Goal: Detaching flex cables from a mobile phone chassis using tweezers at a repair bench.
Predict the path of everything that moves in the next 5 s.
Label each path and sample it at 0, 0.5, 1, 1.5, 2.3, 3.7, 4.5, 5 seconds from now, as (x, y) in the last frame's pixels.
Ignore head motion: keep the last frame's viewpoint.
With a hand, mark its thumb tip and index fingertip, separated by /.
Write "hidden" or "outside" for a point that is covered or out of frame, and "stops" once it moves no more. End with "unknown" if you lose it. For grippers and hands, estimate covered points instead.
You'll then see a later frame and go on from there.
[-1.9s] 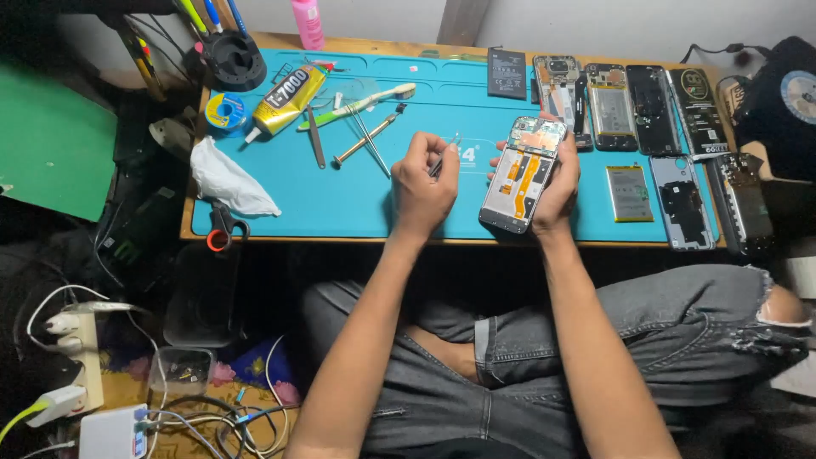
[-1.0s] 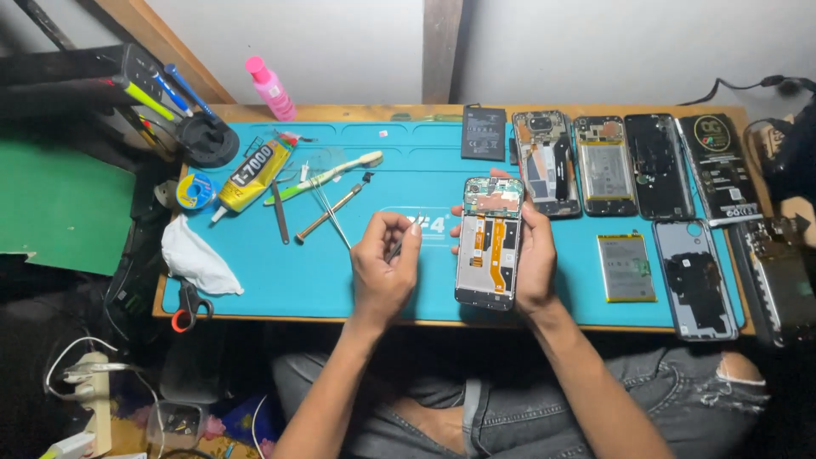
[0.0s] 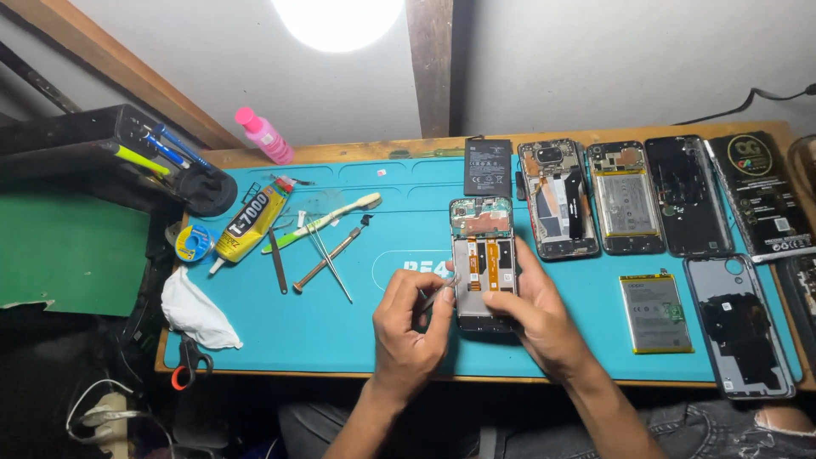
open phone chassis with orange flex cables: (485, 265) (489, 276) (485, 280) (480, 278) (478, 278) (480, 275) (467, 283) (468, 285)
curved-tip metal tweezers: (431, 298) (438, 311) (447, 313) (445, 311) (443, 312) (440, 315) stops
left hand: (446, 292)/(446, 291) (456, 302)/(450, 310) (466, 306)/(458, 306) (463, 308)/(452, 309) (462, 307)/(451, 310) (462, 308)/(451, 313) (451, 307)/(442, 311) (454, 308)/(441, 312)
right hand: (482, 293)/(474, 238) (485, 303)/(492, 242) (484, 310)/(493, 245) (480, 305)/(490, 238) (477, 303)/(487, 240) (480, 301)/(490, 240) (472, 308)/(476, 253) (467, 318)/(471, 255)

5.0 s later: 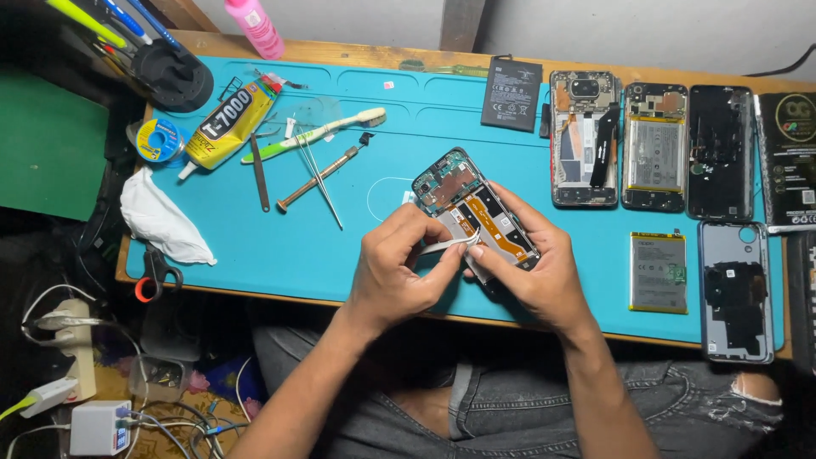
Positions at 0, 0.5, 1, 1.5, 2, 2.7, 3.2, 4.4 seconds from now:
open phone chassis with orange flex cables: (477, 221) (476, 218) (488, 214) (493, 216) (488, 213) (485, 211) (488, 197) (493, 236)
curved-tip metal tweezers: (441, 246) (437, 246) (410, 237) (412, 237) (446, 244) (449, 268) (451, 255) (415, 245)
left hand: (462, 243)/(447, 245) (460, 243)/(445, 247) (434, 226)/(424, 236) (433, 224)/(425, 236) (463, 239)/(456, 244) (496, 277)/(479, 208) (460, 256)/(454, 251) (439, 241)/(439, 217)
right hand: (472, 256)/(484, 188) (480, 245)/(490, 183) (492, 237)/(507, 181) (497, 233)/(518, 185) (494, 235)/(515, 183) (531, 233)/(510, 176) (491, 262)/(508, 178) (488, 251)/(507, 205)

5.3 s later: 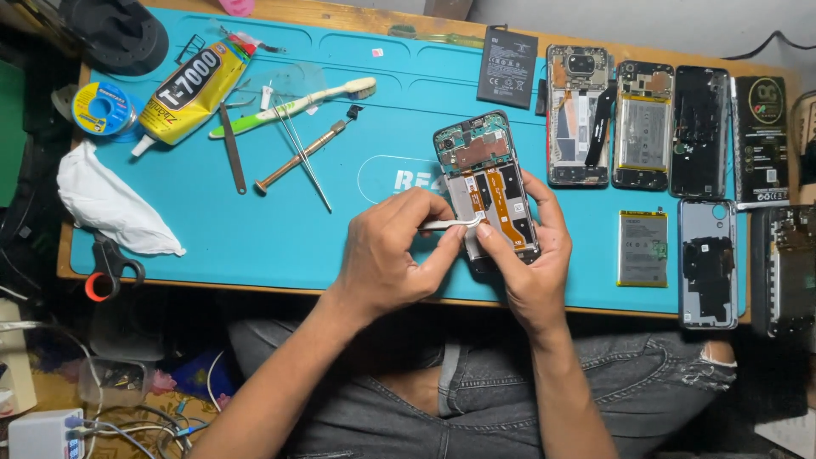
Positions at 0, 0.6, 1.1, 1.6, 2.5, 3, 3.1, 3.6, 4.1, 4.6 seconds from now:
open phone chassis with orange flex cables: (486, 191) (482, 194) (479, 193) (475, 195) (474, 193) (470, 198) (474, 195) (501, 198) (507, 196) (519, 191)
curved-tip metal tweezers: (440, 224) (437, 221) (436, 220) (437, 223) (431, 222) (428, 220) (429, 220) (428, 220) (436, 218) (466, 223)
left hand: (461, 224)/(447, 225) (461, 220)/(446, 223) (457, 219)/(443, 222) (457, 220)/(444, 221) (454, 221)/(439, 223) (456, 220)/(440, 225) (455, 218)/(439, 221) (451, 217)/(437, 224) (454, 213)/(444, 220) (483, 218)/(473, 222)
right hand: (484, 230)/(516, 175) (477, 229)/(512, 174) (476, 224)/(507, 178) (476, 224)/(496, 183) (478, 222)/(498, 180) (478, 217)/(491, 185) (481, 219)/(498, 183) (503, 216)/(533, 174) (510, 214)/(536, 173) (506, 212)/(550, 159)

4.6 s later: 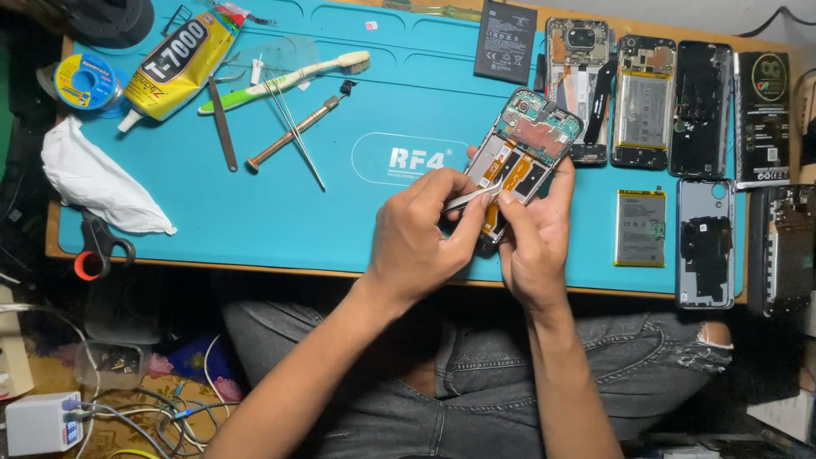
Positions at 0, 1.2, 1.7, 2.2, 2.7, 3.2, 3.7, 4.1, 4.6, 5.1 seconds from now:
open phone chassis with orange flex cables: (516, 168) (529, 164) (534, 161) (539, 163) (536, 164) (538, 163) (535, 161) (506, 178) (512, 180) (508, 185)
curved-tip metal tweezers: (462, 200) (472, 200) (483, 198) (475, 201) (472, 206) (476, 202) (483, 195) (457, 181) (375, 159) (367, 183)
left hand: (479, 195)/(469, 199) (497, 196)/(483, 203) (505, 192)/(492, 195) (508, 196)/(492, 202) (504, 200)/(491, 210) (510, 191)/(496, 204) (508, 193)/(493, 189) (475, 181)/(466, 178) (393, 158)/(389, 152) (495, 207)/(488, 193)
right hand: (503, 190)/(548, 135) (508, 187)/(555, 132) (514, 185)/(557, 131) (519, 191)/(558, 136) (514, 198)/(559, 143) (516, 191)/(559, 140) (514, 190)/(561, 137) (498, 197)/(528, 139) (507, 203)/(513, 144) (533, 189)/(522, 136)

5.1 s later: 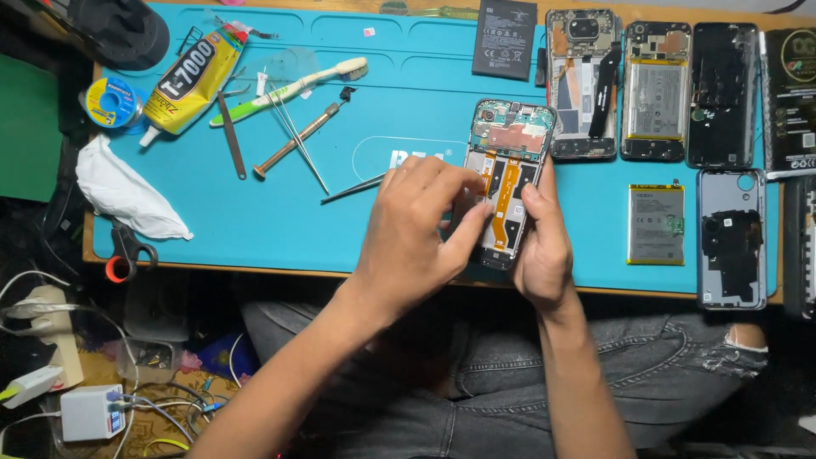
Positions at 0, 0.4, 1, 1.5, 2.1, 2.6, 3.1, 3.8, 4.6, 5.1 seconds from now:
open phone chassis with orange flex cables: (502, 184) (506, 178) (509, 189) (512, 191) (506, 193) (506, 186) (512, 190) (513, 199) stops
left hand: (485, 206)/(476, 193) (491, 194)/(484, 194) (486, 194)/(490, 196) (499, 198)/(499, 194) (492, 194)/(500, 195) (493, 189)/(498, 197) (507, 200)/(495, 193) (499, 212)/(495, 202) (486, 194)/(494, 201) (483, 190)/(480, 193)
right hand: (526, 186)/(516, 134) (528, 192)/(519, 132) (530, 183)/(538, 125) (527, 181)/(523, 123) (532, 184)/(530, 128) (533, 182)/(543, 127) (538, 188)/(545, 129) (556, 155)/(514, 117) (566, 155)/(540, 104) (571, 157)/(548, 105)

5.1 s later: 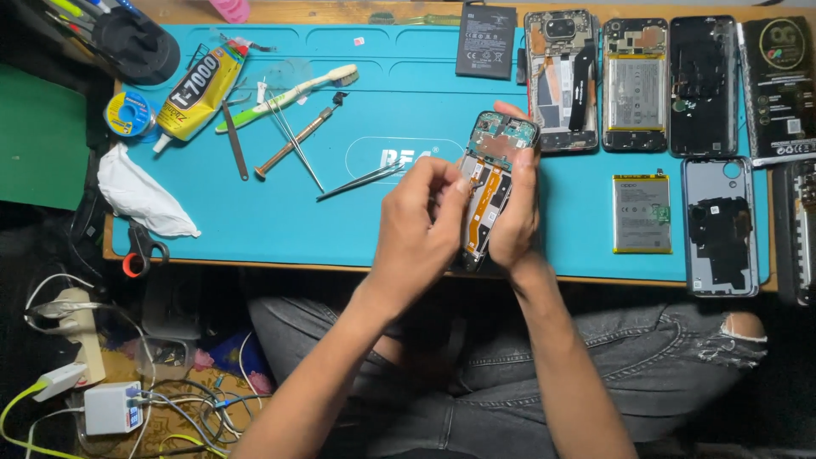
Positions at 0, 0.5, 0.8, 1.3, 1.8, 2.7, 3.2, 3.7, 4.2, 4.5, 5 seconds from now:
small black adhesive strip: hidden hidden hidden hidden hidden hidden hidden (394, 137) (331, 93) (339, 98) (351, 105)
left hand: (460, 183)/(459, 186) (469, 183)/(466, 183) (467, 178)/(468, 186) (462, 166)/(467, 177) (467, 178)/(480, 182) (475, 176)/(476, 176) (469, 169)/(472, 176) (388, 147)/(391, 150) (312, 95)/(321, 88) (331, 113)/(338, 109) (343, 114)/(339, 92)
right hand: (538, 148)/(518, 102) (528, 148)/(497, 104) (535, 147)/(514, 100) (525, 139)/(520, 96) (510, 149)/(492, 105) (525, 143)/(508, 99) (524, 144)/(506, 103) (528, 156)/(500, 111) (531, 149)/(499, 106) (529, 151)/(498, 105) (537, 150)/(502, 104)

